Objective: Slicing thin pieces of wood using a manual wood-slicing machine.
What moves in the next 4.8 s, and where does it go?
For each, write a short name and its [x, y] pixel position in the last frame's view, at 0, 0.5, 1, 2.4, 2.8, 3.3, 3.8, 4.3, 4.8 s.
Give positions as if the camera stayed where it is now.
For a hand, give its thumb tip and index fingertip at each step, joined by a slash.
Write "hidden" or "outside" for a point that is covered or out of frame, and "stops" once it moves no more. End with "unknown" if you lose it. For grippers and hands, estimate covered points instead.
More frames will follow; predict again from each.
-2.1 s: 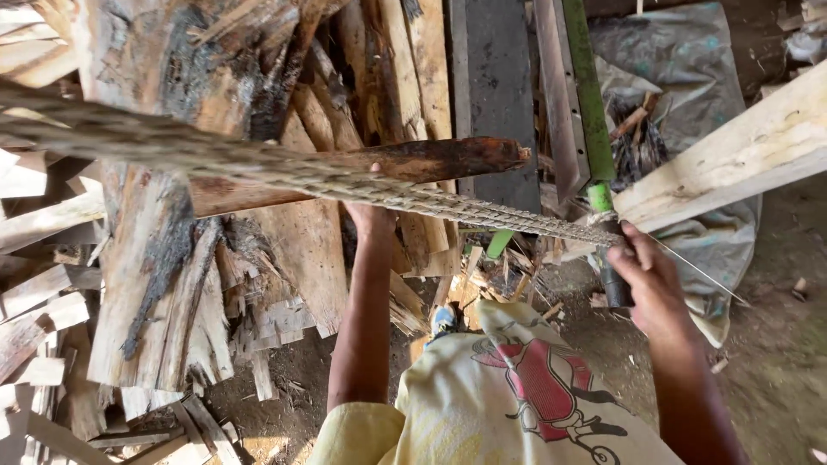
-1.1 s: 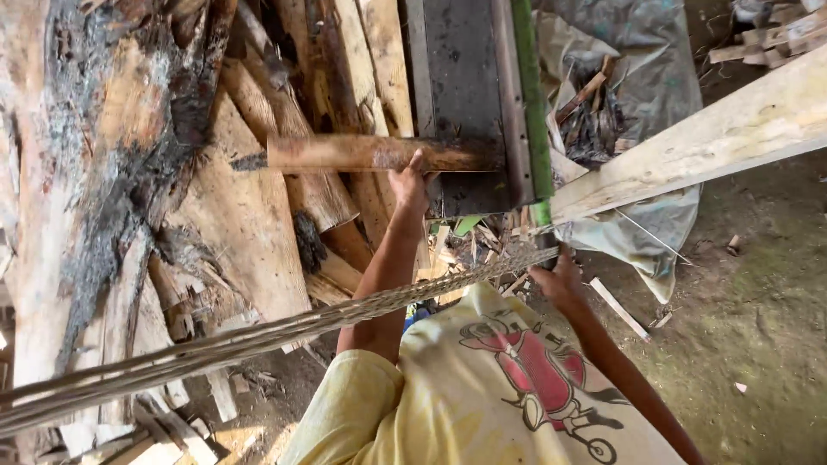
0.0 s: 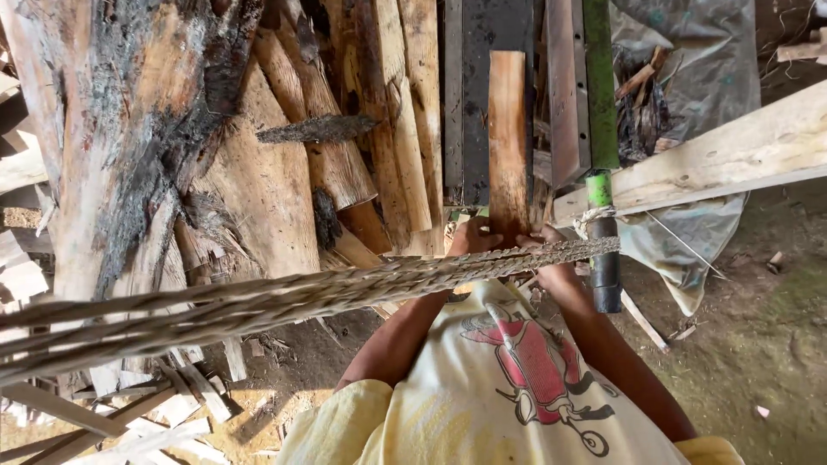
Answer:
green slicer blade lever: [598, 110] [596, 102] [574, 113] [570, 105] [580, 99] [578, 96] [572, 108] [564, 117] [564, 110]
reddish-brown wood strip: [508, 145] [506, 104] [516, 84] [472, 78] [485, 95] [499, 58] [512, 68] [520, 59] [499, 74]
left hand: [503, 236]/[500, 224] [499, 184]/[487, 139] [514, 146]/[502, 114] [480, 161]/[456, 136] [476, 147]/[483, 148] [493, 138]/[487, 97] [494, 125]/[496, 93] [505, 96]/[503, 103] [487, 118]/[473, 105]
right hand: [523, 236]/[528, 225] [583, 266]/[594, 223] [557, 264]/[580, 223] [555, 256]/[574, 229] [565, 261]/[580, 231] [559, 259]/[581, 222] [557, 256]/[572, 225] [542, 252]/[554, 234] [548, 260]/[566, 236]

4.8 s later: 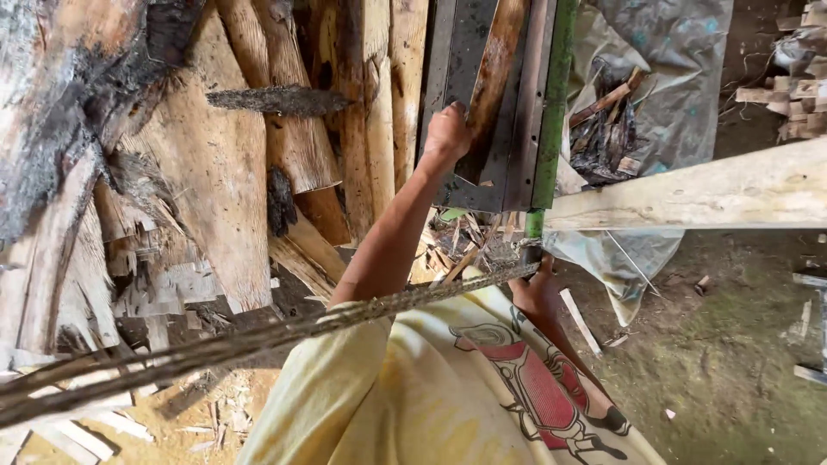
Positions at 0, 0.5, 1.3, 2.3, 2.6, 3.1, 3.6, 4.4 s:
green slicer blade lever: [552, 129] [559, 126] [600, 160] [704, 203] [695, 169] [580, 126] [575, 102] [592, 124]
reddish-brown wood strip: [492, 80] [452, 128] hidden hidden hidden hidden hidden hidden
ragged wood sheet with dark patches: hidden hidden hidden hidden hidden [576, 173] [572, 165] [641, 12]
left hand: [474, 123]/[461, 107] [431, 210]/[429, 203] [176, 301]/[169, 287] [557, 355]/[555, 339] [647, 322]/[660, 303] [613, 328]/[612, 318] [594, 316]/[592, 302] [592, 324]/[596, 313]
right hand: [513, 280]/[534, 257] [508, 274]/[529, 252] [537, 277]/[557, 257] [525, 291]/[532, 249] [553, 291]/[550, 243] [481, 200]/[488, 180] [519, 170]/[519, 158] outside

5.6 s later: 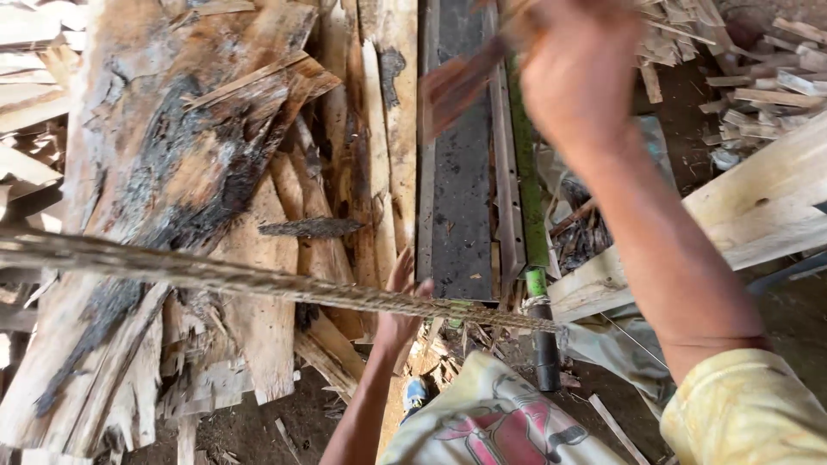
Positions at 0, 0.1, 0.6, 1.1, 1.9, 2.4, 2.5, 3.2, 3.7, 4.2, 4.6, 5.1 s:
green slicer blade lever: [530, 194] [530, 194] [530, 194] [530, 194] [530, 194] [530, 194] [530, 194] [488, 137] [493, 183] [504, 161] [501, 167] [487, 154]
ragged wood sheet with dark patches: [485, 62] [426, 104] [371, 194] [418, 207] [449, 226] [471, 211] [474, 213] [471, 191] [467, 190] [437, 177] [377, 195] [405, 213]
left hand: [429, 282]/[403, 248] [396, 252]/[397, 231] [386, 296]/[400, 303] [477, 332]/[482, 334] [424, 233]/[417, 222] [446, 241]/[442, 216] [448, 239]/[445, 214] [448, 223]/[448, 197] [454, 219]/[453, 198] [435, 210]/[422, 198] [408, 228]/[391, 230] [433, 230]/[429, 229]
right hand: [525, 7]/[518, 22] [448, 123]/[401, 104] [539, 250]/[524, 236] [517, 326]/[504, 330] [516, 353]/[520, 341] [533, 341]/[535, 329] [558, 321]/[554, 317] [533, 321]/[555, 282] [508, 342]/[519, 320] [523, 329]/[541, 312] [530, 325]/[543, 303] [532, 323]/[548, 296]

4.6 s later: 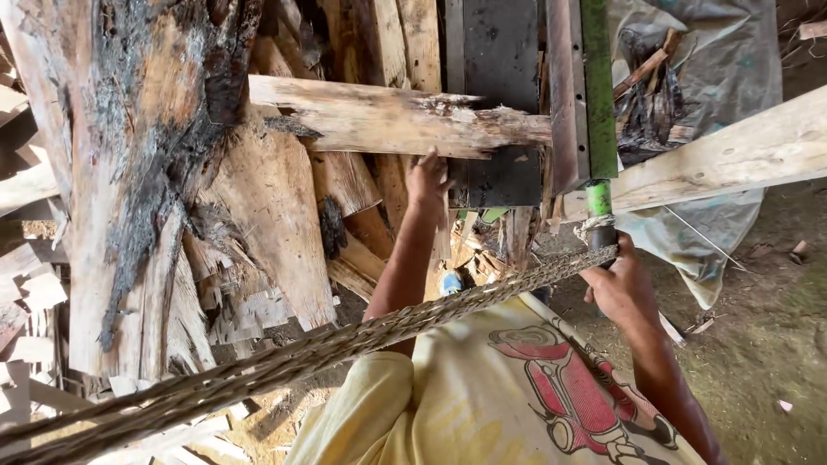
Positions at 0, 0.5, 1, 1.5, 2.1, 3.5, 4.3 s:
green slicer blade lever: [600, 110] [599, 107] [569, 124] [600, 115] [620, 118] [611, 124] [597, 123]
ragged wood sheet with dark patches: [394, 120] [431, 136] [432, 136] [434, 138] [471, 125] [461, 110] [465, 131]
left hand: [435, 152]/[413, 152] [463, 149]/[458, 147] [468, 154]/[462, 155] [433, 117]/[427, 87] [446, 154]/[442, 145] [493, 143]/[475, 136] [479, 151]/[470, 155]
right hand: [587, 268]/[602, 240] [593, 274]/[613, 237] [557, 265]/[575, 248] [585, 280]/[594, 255] [590, 273]/[606, 247] [585, 274]/[602, 245] [589, 274]/[609, 242]

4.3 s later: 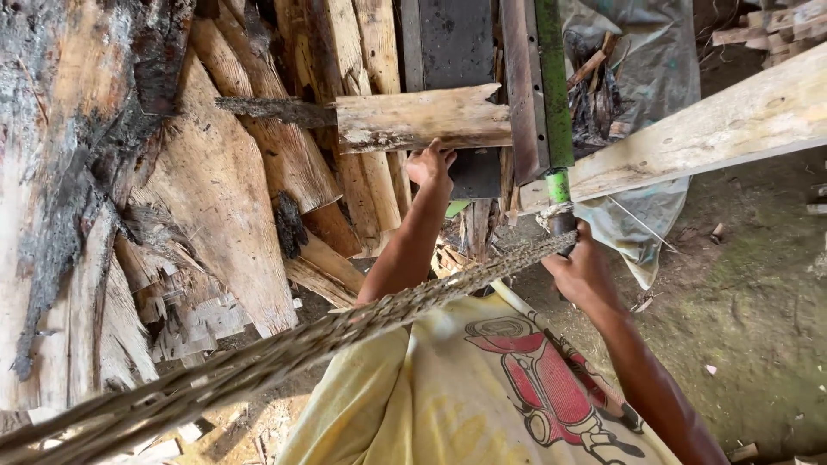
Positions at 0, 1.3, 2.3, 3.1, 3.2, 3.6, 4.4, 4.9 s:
green slicer blade lever: [556, 103] [543, 97] [531, 99] [546, 63] [555, 79] [573, 102] [543, 77] [553, 83]
ragged wood sheet with dark patches: [424, 119] [476, 96] [461, 95] [401, 187] [386, 162] [154, 214] [391, 123] [411, 128]
left hand: [439, 140]/[431, 143] [460, 105]/[452, 89] [465, 125]/[458, 119] [422, 203]/[415, 188] [404, 211]/[394, 193] [232, 268]/[212, 248] [399, 193]/[376, 167] [438, 180]/[415, 163]
right hand: [550, 257]/[568, 225] [536, 258]/[549, 223] [525, 255]/[545, 224] [545, 245]/[559, 226] [551, 245]/[566, 228] [565, 245]/[581, 228] [532, 244]/[544, 226] [537, 248]/[554, 216]

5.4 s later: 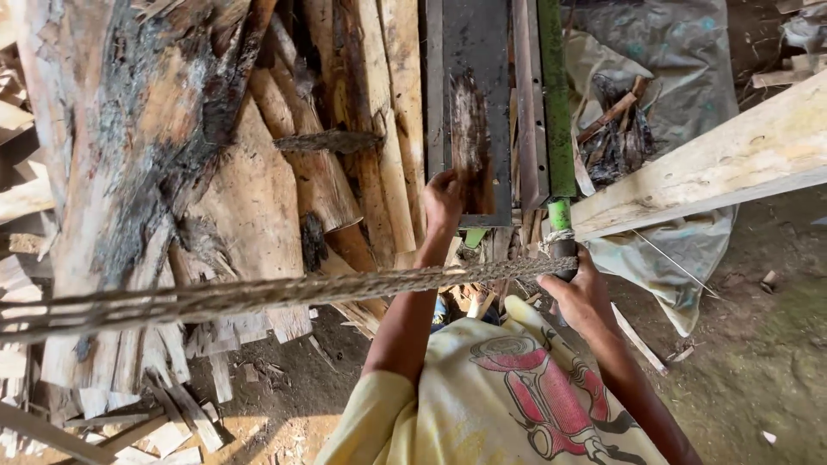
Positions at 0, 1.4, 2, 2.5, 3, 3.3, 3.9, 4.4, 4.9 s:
green slicer blade lever: [558, 123] [549, 148] [544, 138] [549, 126] [556, 130] [572, 119] [575, 99] [576, 95] [568, 94]
ragged wood sheet with dark patches: [470, 142] [497, 125] [440, 178] hidden hidden hidden hidden hidden hidden
long narrow pale wood strip: [382, 116] [382, 116] [382, 116] [382, 116] [382, 116] [382, 116] [387, 92] [385, 102] [454, 101]
left hand: [456, 177]/[455, 169] [490, 170]/[481, 138] [434, 224]/[436, 216] [256, 284]/[255, 257] [421, 245]/[392, 232] [416, 251]/[396, 233] [391, 242]/[389, 232] [404, 231]/[400, 223] [473, 266]/[464, 278]
right hand: [540, 276]/[558, 251] [536, 284]/[557, 270] [530, 284]/[548, 264] [532, 279]/[547, 263] [539, 276]/[554, 259] [546, 277]/[560, 258] [547, 280]/[558, 266] stops

